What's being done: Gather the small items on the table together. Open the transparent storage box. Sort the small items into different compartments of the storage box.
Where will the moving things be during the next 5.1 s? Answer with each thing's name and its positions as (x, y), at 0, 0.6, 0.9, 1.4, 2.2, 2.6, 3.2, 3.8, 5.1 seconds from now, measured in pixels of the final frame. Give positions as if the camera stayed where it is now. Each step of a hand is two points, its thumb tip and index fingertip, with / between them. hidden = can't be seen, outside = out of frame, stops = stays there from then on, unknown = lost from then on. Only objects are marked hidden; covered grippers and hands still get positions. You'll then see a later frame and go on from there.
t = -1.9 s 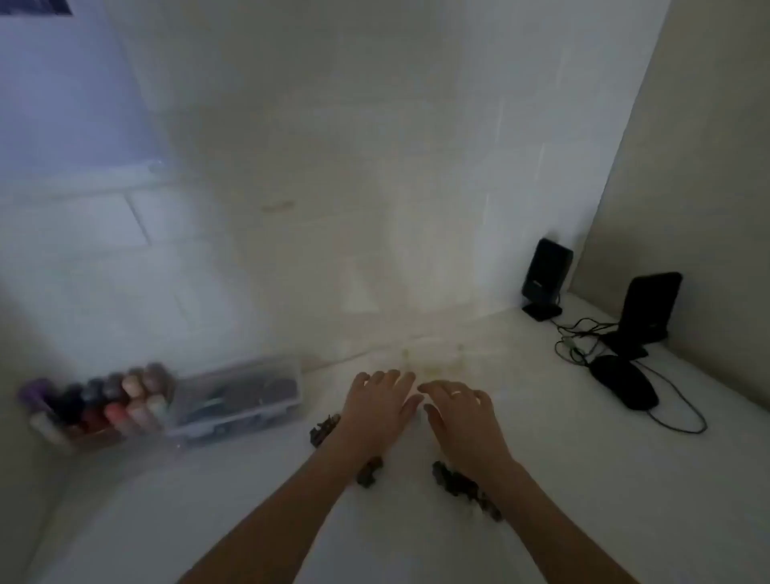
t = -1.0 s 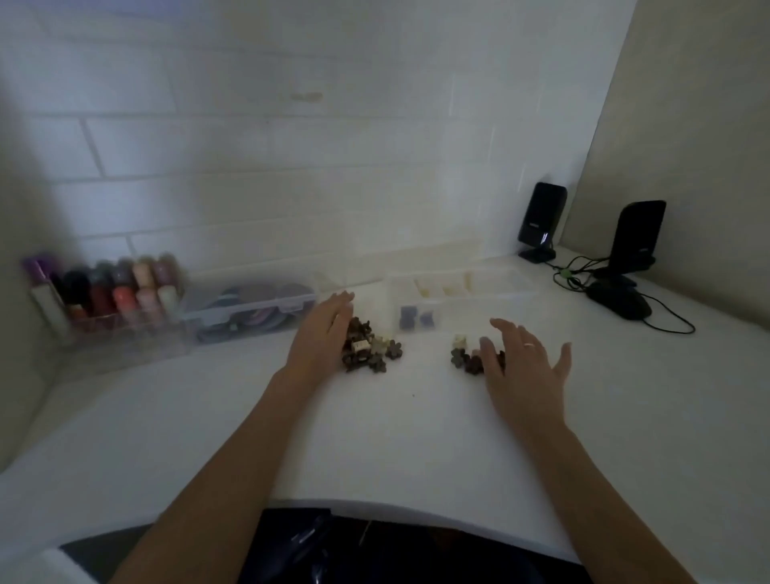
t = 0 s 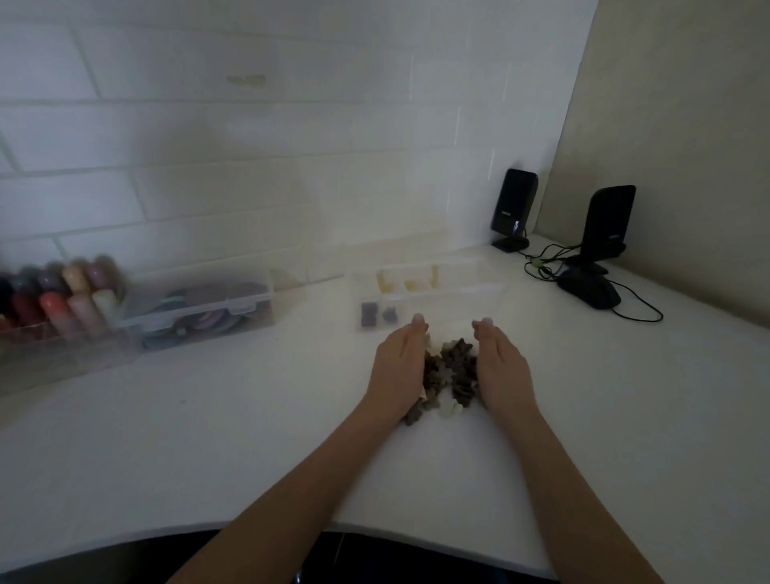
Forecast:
clear storage box with yellow handle: (425, 294) (425, 294) (425, 294) (425, 294) (380, 303) (344, 326) (341, 314) (398, 300) (407, 298)
pile of small hair clips: (445, 377) (449, 367) (454, 363) (461, 375) (432, 389) stops
cream square claw clip: hidden hidden hidden (453, 375) (438, 388) stops
left hand: (419, 316)/(431, 338) (392, 320)/(409, 310) (336, 315)/(351, 309) (311, 295)/(321, 307) (303, 335)/(298, 295) (235, 305)/(257, 310) (237, 306)/(249, 304) (310, 277)/(324, 271) (324, 309)/(337, 265)
right hand: (487, 321)/(468, 327) (432, 348)/(466, 314) (438, 349)/(464, 315) (477, 316)/(456, 315) (469, 282)/(464, 284) (429, 303)/(430, 298) (430, 332)/(416, 334) (449, 340)/(436, 333) (354, 337)/(343, 322)

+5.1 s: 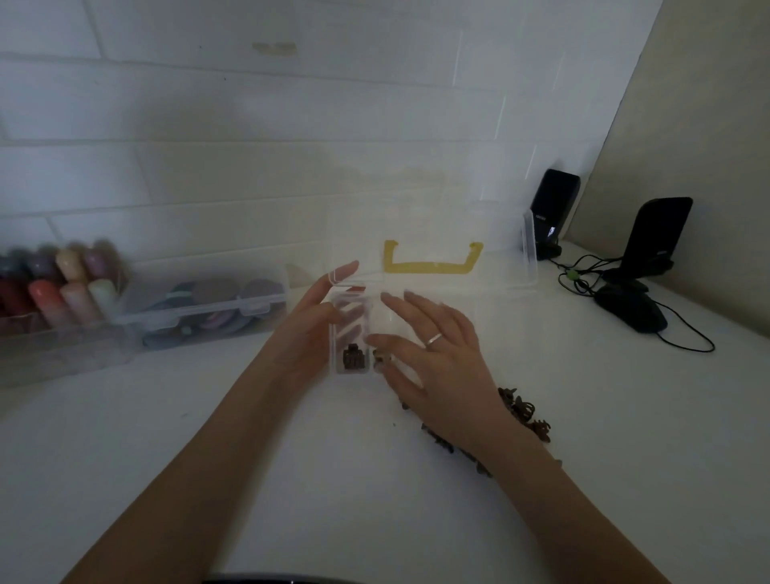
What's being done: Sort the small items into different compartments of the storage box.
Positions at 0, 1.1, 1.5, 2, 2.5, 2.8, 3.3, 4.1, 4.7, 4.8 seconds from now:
clear storage box with yellow handle: (433, 307) (422, 306) (419, 302) (430, 308) (422, 305) (417, 302) (415, 308) (426, 309) (439, 317) (440, 319)
small gray flower clip: hidden (409, 400) (400, 363) (385, 340) stops
tiny cream claw clip: hidden hidden hidden hidden (432, 385) (431, 383) (425, 341) (421, 363) stops
left hand: (351, 322)/(366, 270) (353, 308)/(358, 268) (346, 309)/(356, 267) (349, 323)/(365, 271) (348, 304)/(354, 267) (346, 298)/(350, 266) (341, 302)/(349, 265) (353, 318)/(355, 265) (356, 317)/(367, 267) (357, 318)/(368, 269)
right hand: (383, 357)/(371, 338) (407, 389)/(395, 365) (409, 368)/(408, 364) (407, 332)/(394, 306) (458, 356)/(439, 361) (438, 374)/(417, 356) (424, 352)/(427, 344) (446, 363)/(436, 361) (436, 411)/(424, 401) (434, 403)/(423, 400)

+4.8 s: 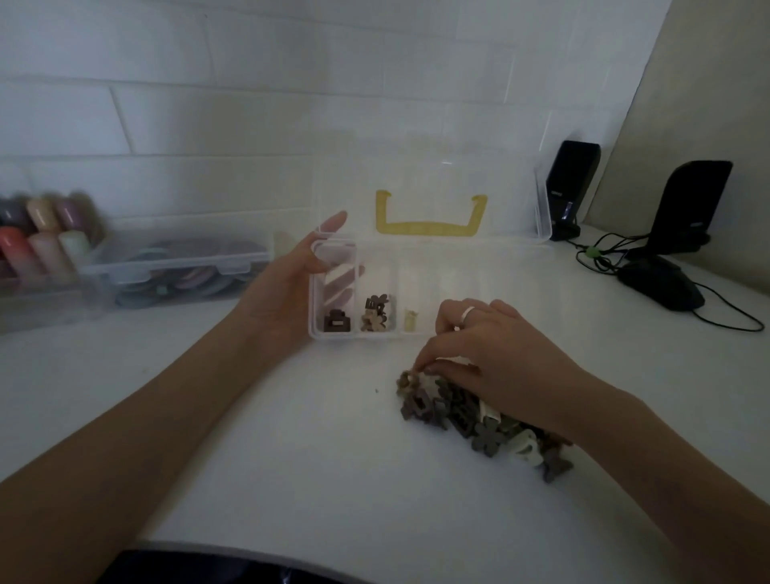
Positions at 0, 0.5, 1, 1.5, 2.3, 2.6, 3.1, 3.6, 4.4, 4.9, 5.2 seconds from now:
clear storage box with yellow handle: (431, 267) (430, 268) (450, 271) (464, 275) (432, 266) stops
tan flower clip: (409, 383) (401, 358) (424, 304) (404, 297) (372, 289) (372, 289) (372, 289) (372, 289) hidden hidden hidden
cream flower clip: (440, 372) (440, 372) (440, 372) (440, 372) (440, 372) (438, 371) (424, 316) (411, 294) (386, 285) (373, 281) (373, 281)
brown square claw clip: hidden (415, 407) (415, 407) (415, 407) (415, 407) (415, 407) (415, 407) (415, 407) (415, 407) (409, 409) (389, 387)
left hand: (336, 266)/(353, 219) (336, 270)/(355, 221) (353, 281)/(376, 224) (366, 285)/(386, 231) (340, 264)/(356, 224) (341, 267)/(357, 224) (342, 270)/(360, 225) (343, 268)/(360, 224) (345, 260)/(358, 222) stops
right hand: (423, 366)/(410, 364) (402, 366)/(399, 356) (422, 321)/(442, 316) (427, 293)/(418, 297) (435, 359)/(421, 352) (431, 359)/(411, 338) (417, 333)/(420, 301) (404, 308)/(417, 291) (410, 299)/(378, 277) (411, 408)/(366, 373) (388, 395)/(356, 375)

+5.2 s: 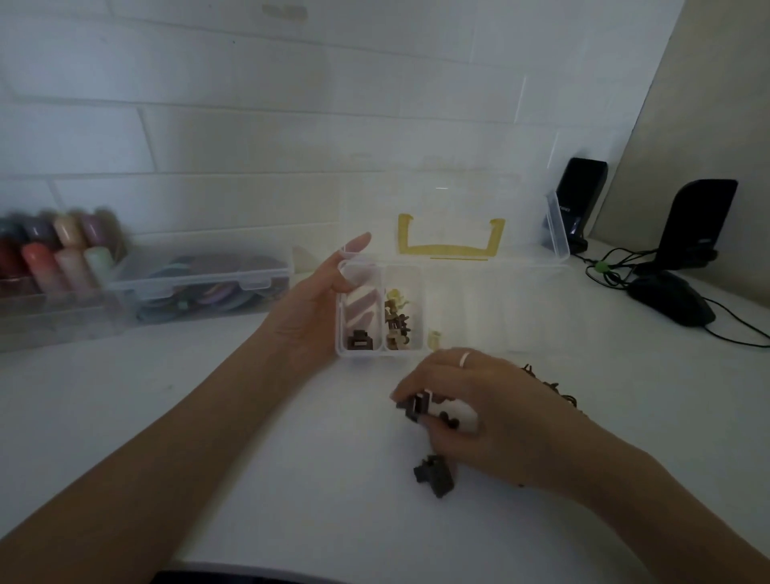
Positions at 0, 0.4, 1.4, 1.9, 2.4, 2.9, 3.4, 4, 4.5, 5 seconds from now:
brown square claw clip: (415, 405) (435, 355) (358, 322) stops
gray-brown flower clip: (465, 432) (465, 432) (465, 432) (429, 422) (448, 342) (457, 320) (397, 320) (403, 328) stops
dark brown square claw clip: (434, 474) (434, 474) (434, 474) (434, 474) (434, 474) (434, 474) (434, 474) (426, 445) (435, 332) (431, 340)
right hand: (418, 414)/(386, 394) (423, 370)/(424, 340) (453, 385)/(424, 371) (418, 431)/(419, 412) (435, 353)/(458, 339) (456, 332)/(460, 314) (423, 330)/(406, 316) (418, 468)/(402, 432) (430, 350)/(428, 327) (428, 350)/(430, 330)

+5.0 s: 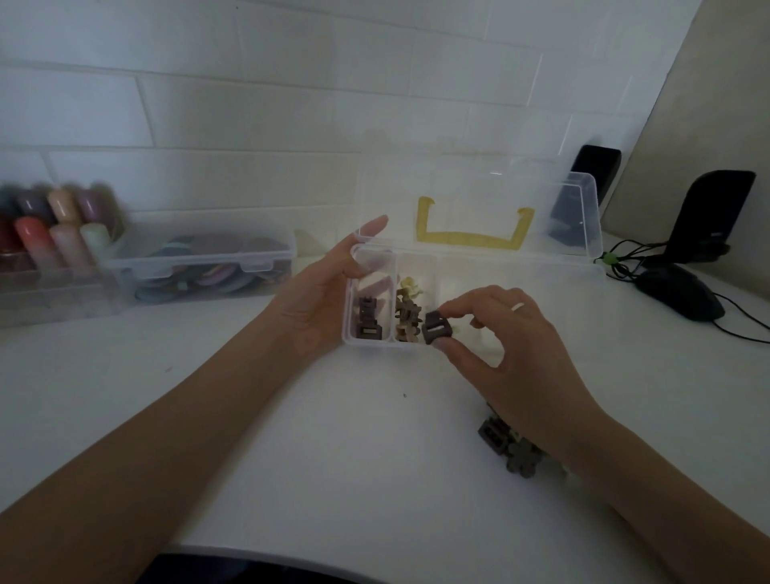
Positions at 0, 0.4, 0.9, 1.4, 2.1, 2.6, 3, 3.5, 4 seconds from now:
dark brown square claw clip: (437, 328) (375, 274) (377, 296) stops
cream square claw clip: (522, 424) (522, 424) (522, 424) (521, 425) (446, 357) (450, 324) (369, 275) (363, 277) (369, 279)
left hand: (378, 270)/(395, 226) (373, 266)/(392, 228) (375, 269)/(397, 228) (385, 274)/(398, 227) (377, 266)/(396, 226) (389, 274)/(402, 227) (379, 247)/(401, 235) (374, 260)/(392, 224) (374, 260)/(394, 223)
right hand: (434, 337)/(437, 317) (371, 270)/(382, 244) (426, 359)/(445, 343) (506, 450)/(493, 416) (449, 368)/(446, 356) (442, 345)/(460, 312) (377, 287)/(379, 272) (381, 277)/(385, 273) (391, 304)/(375, 301)

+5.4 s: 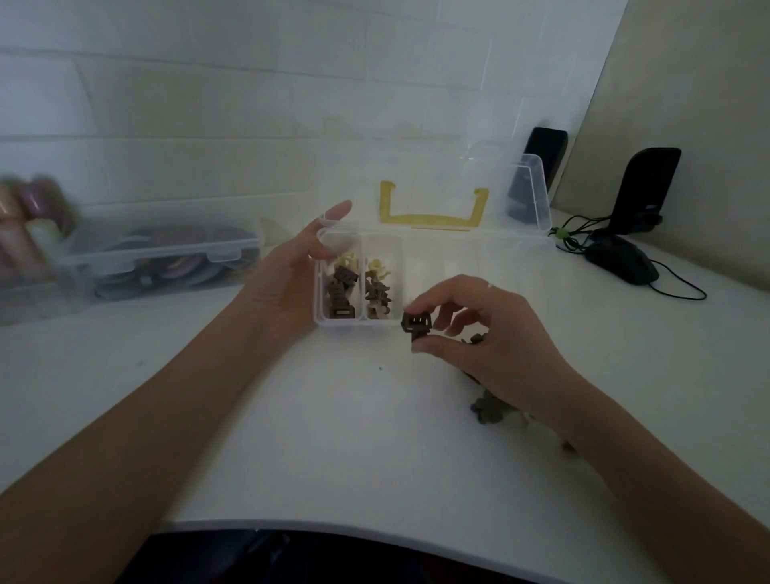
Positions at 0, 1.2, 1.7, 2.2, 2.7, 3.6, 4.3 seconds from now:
clear storage box with yellow handle: (434, 254) (432, 251) (424, 247) (413, 243) (416, 243) (418, 243) (396, 243)
pile of small hair clips: (496, 395) (496, 395) (467, 361) (396, 366) (369, 364) stops
dark brown square claw clip: (416, 324) (337, 271) stops
left hand: (344, 250)/(359, 209) (342, 246)/(355, 211) (337, 234)/(346, 205) (328, 238)/(337, 207) (334, 242)/(345, 209) (334, 245)/(347, 209) (295, 251)/(317, 201)
right hand: (407, 344)/(407, 313) (586, 290)/(550, 304) (447, 329)/(468, 313) (379, 338)/(369, 313) (336, 351)/(307, 333) (342, 359)/(313, 331) (432, 270)/(443, 265)

